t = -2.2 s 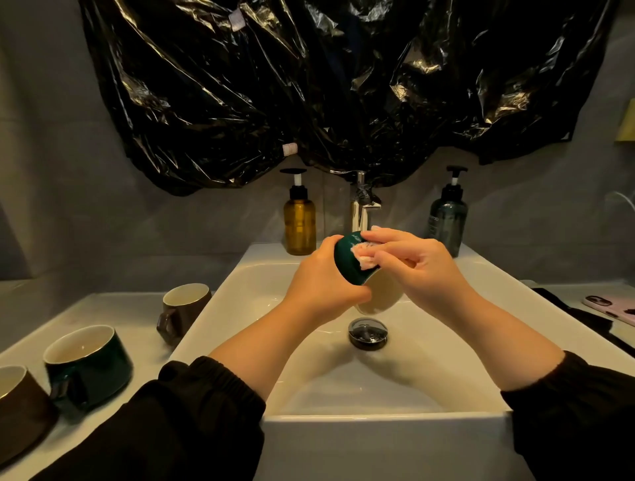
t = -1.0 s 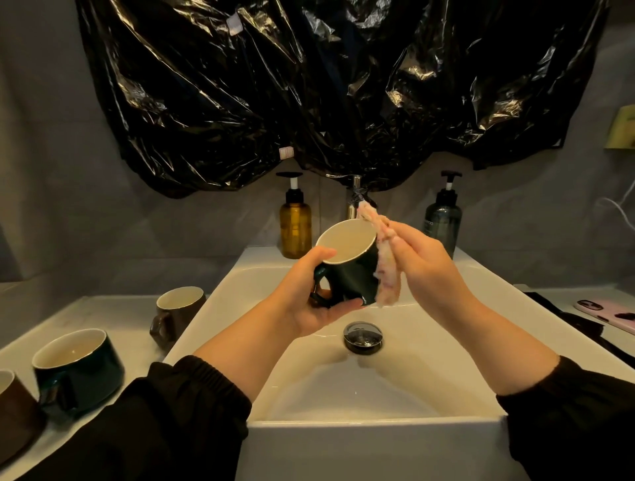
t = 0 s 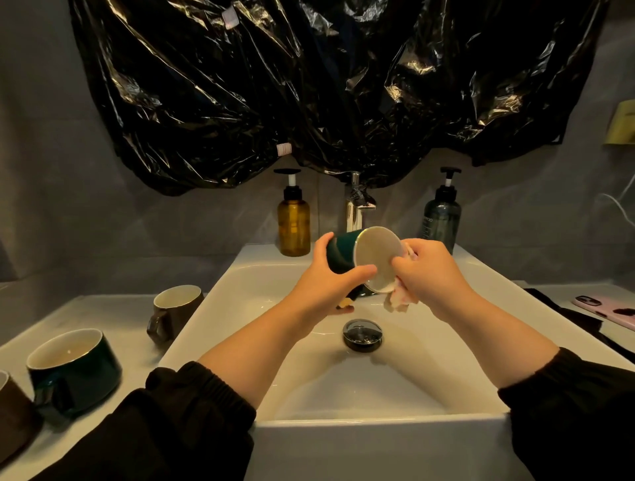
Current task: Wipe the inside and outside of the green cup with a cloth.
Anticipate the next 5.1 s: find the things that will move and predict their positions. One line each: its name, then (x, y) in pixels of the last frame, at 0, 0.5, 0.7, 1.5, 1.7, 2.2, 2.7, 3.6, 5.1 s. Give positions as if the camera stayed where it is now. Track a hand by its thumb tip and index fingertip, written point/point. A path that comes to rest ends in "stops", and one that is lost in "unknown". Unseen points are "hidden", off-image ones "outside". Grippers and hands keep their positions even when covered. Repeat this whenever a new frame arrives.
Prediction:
dark green mug: (366, 258) (369, 294) (355, 284) (349, 271) (345, 270) (346, 262) (356, 270) (349, 262) (367, 315)
pink patterned cloth: (402, 288) (406, 272) (402, 251) (385, 254) (374, 268) (374, 260) (376, 253) (374, 298) (367, 272)
left hand: (374, 266)/(339, 230) (364, 275)/(357, 273) (348, 261)/(342, 260) (348, 251)/(332, 235) (342, 247)/(329, 240) (342, 246)/(323, 227) (359, 257)/(347, 234) (354, 257)/(328, 225) (355, 284)/(353, 308)
right hand: (397, 261)/(382, 262) (383, 255)/(389, 269) (399, 226)/(382, 229) (372, 285)/(345, 280) (379, 275)/(345, 254) (362, 253)/(350, 263) (369, 256)/(361, 230) (350, 283)/(355, 281) (373, 277)/(353, 264)

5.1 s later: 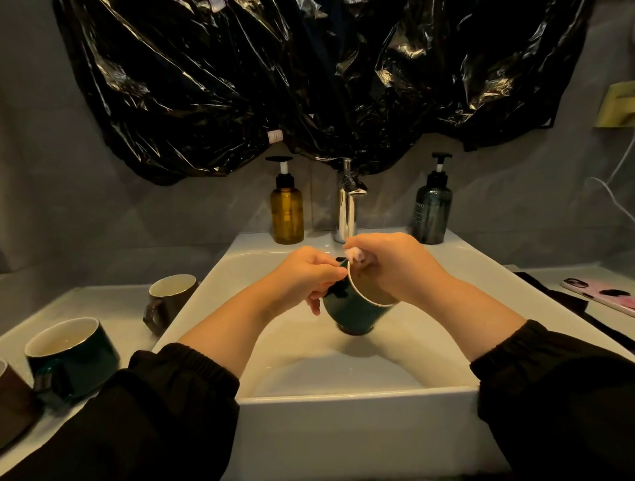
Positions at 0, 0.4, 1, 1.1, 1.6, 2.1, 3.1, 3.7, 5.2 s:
dark green mug: (357, 298) (339, 268) (343, 265) (351, 265) (352, 276) (348, 288) (339, 278) (359, 260) (357, 255)
pink patterned cloth: (358, 257) (381, 278) (370, 270) (375, 277) (387, 296) hidden hidden (411, 276) (391, 226)
left hand: (346, 269)/(343, 291) (328, 243)/(328, 263) (340, 247)/(339, 264) (346, 248)/(347, 264) (348, 253)/(347, 266) (349, 255)/(341, 272) (333, 240)/(332, 255) (351, 289)/(362, 248) (367, 288)/(338, 210)
right hand: (363, 262)/(344, 249) (357, 262)/(362, 270) (348, 246)/(351, 246) (349, 253)/(341, 251) (347, 274)/(340, 279) (356, 293)/(340, 289) (342, 291)/(349, 286) (395, 253)/(362, 246) (395, 215)/(381, 204)

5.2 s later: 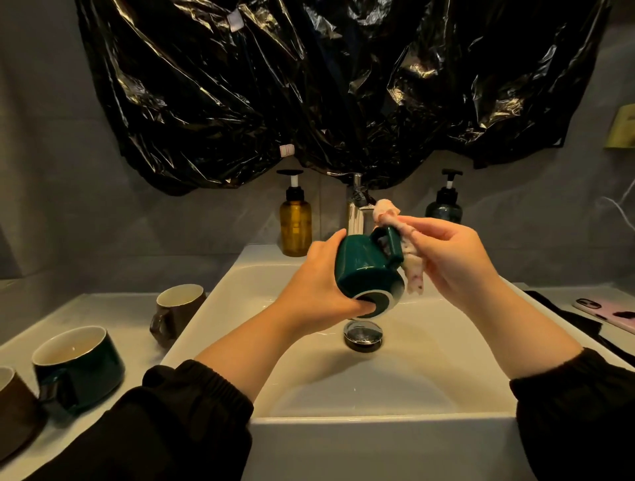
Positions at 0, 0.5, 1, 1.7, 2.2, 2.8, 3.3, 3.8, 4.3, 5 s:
dark green mug: (368, 272) (364, 265) (358, 259) (366, 268) (369, 277) (361, 268) (366, 271) (353, 267) (365, 281) (339, 266)
pink patterned cloth: (403, 243) (416, 278) (409, 274) (417, 284) (426, 289) (411, 256) (408, 261) (394, 258) (377, 246) (372, 256)
left hand: (378, 305)/(350, 225) (369, 303)/(349, 218) (367, 297)/(340, 217) (366, 309)/(356, 223) (368, 315)/(389, 239) (365, 308)/(367, 238) (370, 312)/(365, 241) (362, 300)/(346, 232) (371, 321)/(353, 221) (355, 296)/(316, 214)
right hand: (407, 232)/(393, 221) (393, 254)/(377, 267) (395, 251)/(371, 256) (402, 269)/(395, 267) (395, 265)/(390, 272) (402, 253)/(393, 236) (399, 254)/(389, 249) (386, 273)/(374, 253) (384, 254)/(372, 245) (397, 260)/(377, 268)

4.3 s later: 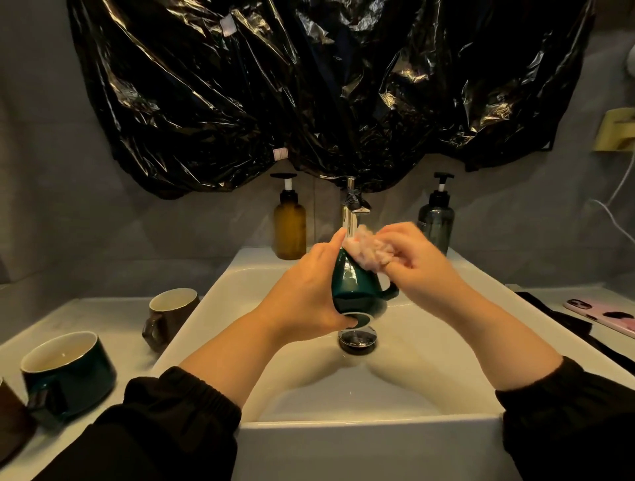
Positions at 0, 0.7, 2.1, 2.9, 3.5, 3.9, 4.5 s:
dark green mug: (357, 284) (331, 269) (367, 309) (313, 261) (313, 257) (321, 242) (326, 251)
pink patterned cloth: (369, 249) (364, 259) (386, 277) (322, 235) (325, 243) (372, 273) (372, 271)
left hand: (364, 324)/(346, 224) (348, 299)/(308, 217) (354, 269)/(353, 292) (299, 263)/(315, 265) (299, 264)/(312, 266) (292, 258)/(303, 262) (297, 261)/(308, 266)
right hand: (376, 257)/(365, 248) (389, 262)/(369, 271) (365, 285)/(364, 278) (334, 259)/(320, 248) (332, 255)/(330, 253) (363, 247)/(363, 249) (365, 243)/(361, 243)

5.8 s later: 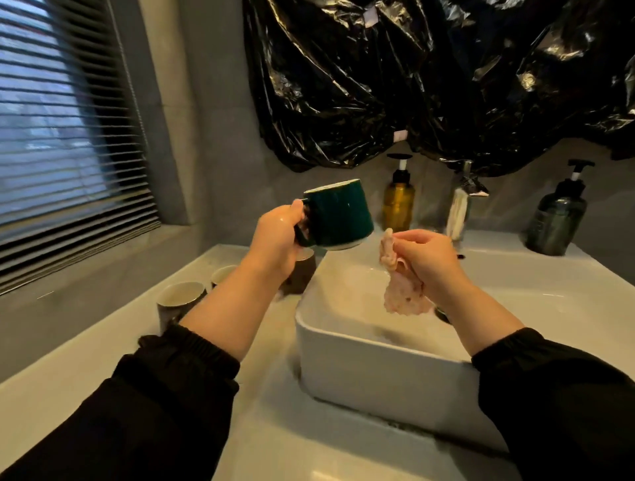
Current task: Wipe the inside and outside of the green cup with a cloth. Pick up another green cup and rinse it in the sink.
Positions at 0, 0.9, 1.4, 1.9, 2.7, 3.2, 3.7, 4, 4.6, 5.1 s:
dark green mug: (337, 214) (288, 307) (292, 299) (287, 294) stops
pink patterned cloth: (402, 281) (383, 307) (383, 309) (355, 308) (288, 294) (246, 346) stops
dark green mug: (224, 276) (224, 276) (224, 276) (232, 294) (207, 291) (223, 264) (433, 261) (471, 266) (471, 237) (477, 250)
left hand: (298, 206)/(314, 211) (268, 309)/(263, 295) (275, 299)/(277, 309) (232, 308)/(213, 298) (176, 291)/(194, 301) (190, 259)/(205, 280) (404, 272)/(409, 282) (440, 284)/(440, 284) (430, 267)/(443, 254) (450, 274)/(453, 265)
right hand: (388, 237)/(385, 237) (352, 268)/(350, 271) (350, 270)/(346, 273) (325, 273)/(321, 273) (255, 254)/(252, 261) (273, 253)/(270, 260) (459, 229)/(439, 266) (478, 243)/(468, 260) (473, 245)/(494, 210) (490, 236)/(487, 229)

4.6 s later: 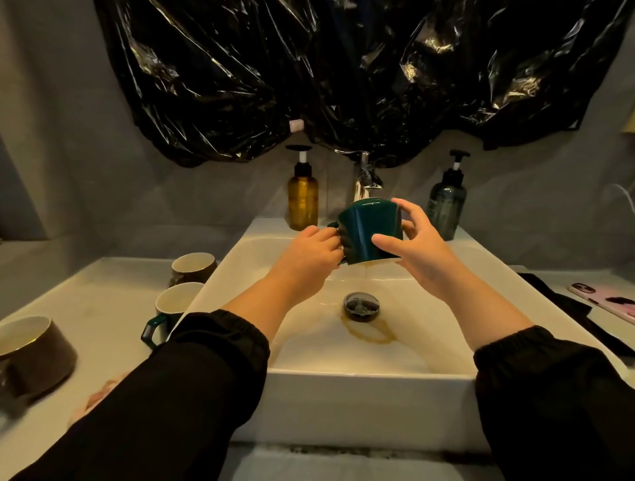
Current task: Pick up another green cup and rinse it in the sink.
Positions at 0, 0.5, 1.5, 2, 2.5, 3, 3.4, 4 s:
dark green mug: (370, 231) (376, 243) (332, 236) (323, 228) (325, 236) (373, 235) (369, 231) (358, 243)
left hand: (333, 265)/(345, 250) (351, 271)/(354, 261) (312, 227)/(319, 238) (301, 218)/(310, 228) (306, 223)/(313, 233) (343, 236)/(344, 238) (348, 240)/(353, 246) (342, 242)/(341, 249)
right hand: (368, 240)/(387, 202) (384, 229)/(383, 221) (337, 158)/(346, 137) (335, 141)/(346, 151) (339, 140)/(353, 129) (391, 218)/(380, 235) (362, 223)/(386, 219) (350, 240)/(378, 212)

